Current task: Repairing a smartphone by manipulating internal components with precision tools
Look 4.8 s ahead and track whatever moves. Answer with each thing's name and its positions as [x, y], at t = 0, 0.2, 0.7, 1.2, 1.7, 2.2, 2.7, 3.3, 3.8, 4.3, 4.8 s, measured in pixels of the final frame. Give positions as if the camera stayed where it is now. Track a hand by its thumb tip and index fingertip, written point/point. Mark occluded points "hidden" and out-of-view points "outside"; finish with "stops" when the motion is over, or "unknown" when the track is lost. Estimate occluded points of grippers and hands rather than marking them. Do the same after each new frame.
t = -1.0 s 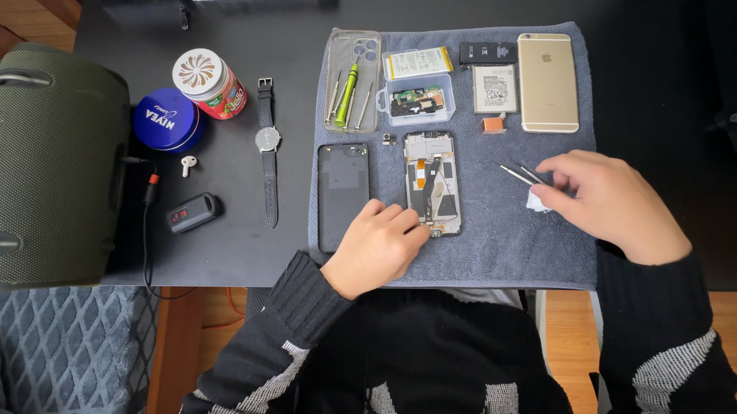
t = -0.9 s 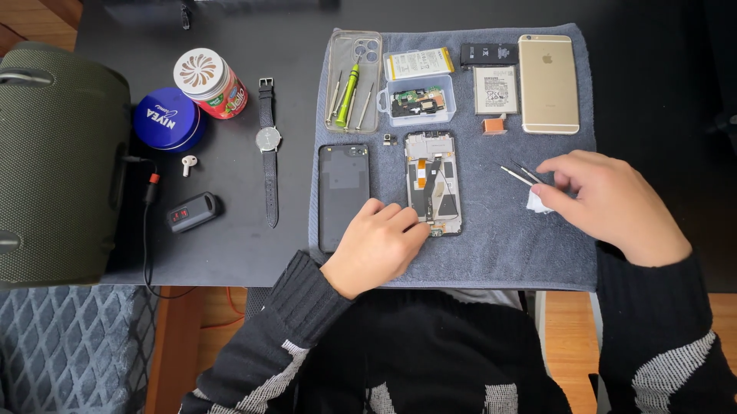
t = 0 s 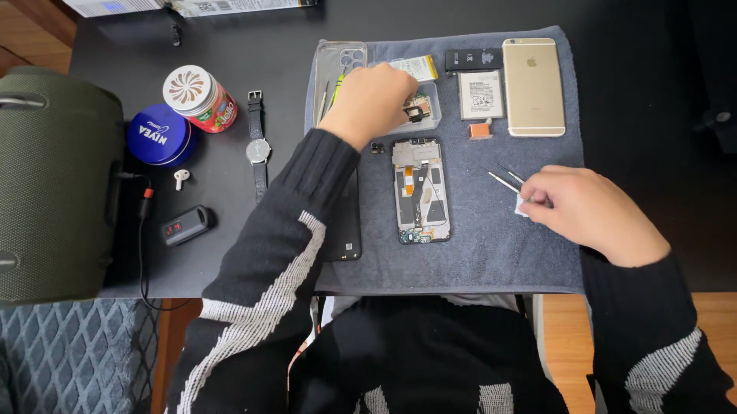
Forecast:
small white cleaning wipe: [522, 206] [530, 205] [530, 211] [491, 205] [462, 221] [465, 219] [475, 209] [468, 224] [475, 218] [465, 229] [485, 213]
small black phone speaker module: [413, 113] [413, 112] [414, 107] [466, 230] [455, 234] [457, 235] stops
thin silver precision screwdriver: [509, 185] [509, 185] [505, 198] [468, 193] stops
left hand: [386, 108]/[392, 107] [389, 106]/[396, 105] [417, 113]/[412, 119] [464, 248]/[470, 235] [459, 251]/[463, 227] [456, 247]/[461, 227] [454, 249]/[461, 234] stops
right hand: [524, 209]/[529, 216] [532, 214]/[533, 206] [531, 221]/[529, 214] [491, 208]/[490, 206] [469, 233]/[462, 231] [467, 227]/[465, 224] [474, 214]/[472, 215] [467, 229]/[467, 230] [474, 221]/[472, 221] [467, 231]/[466, 234] [484, 213]/[484, 215]

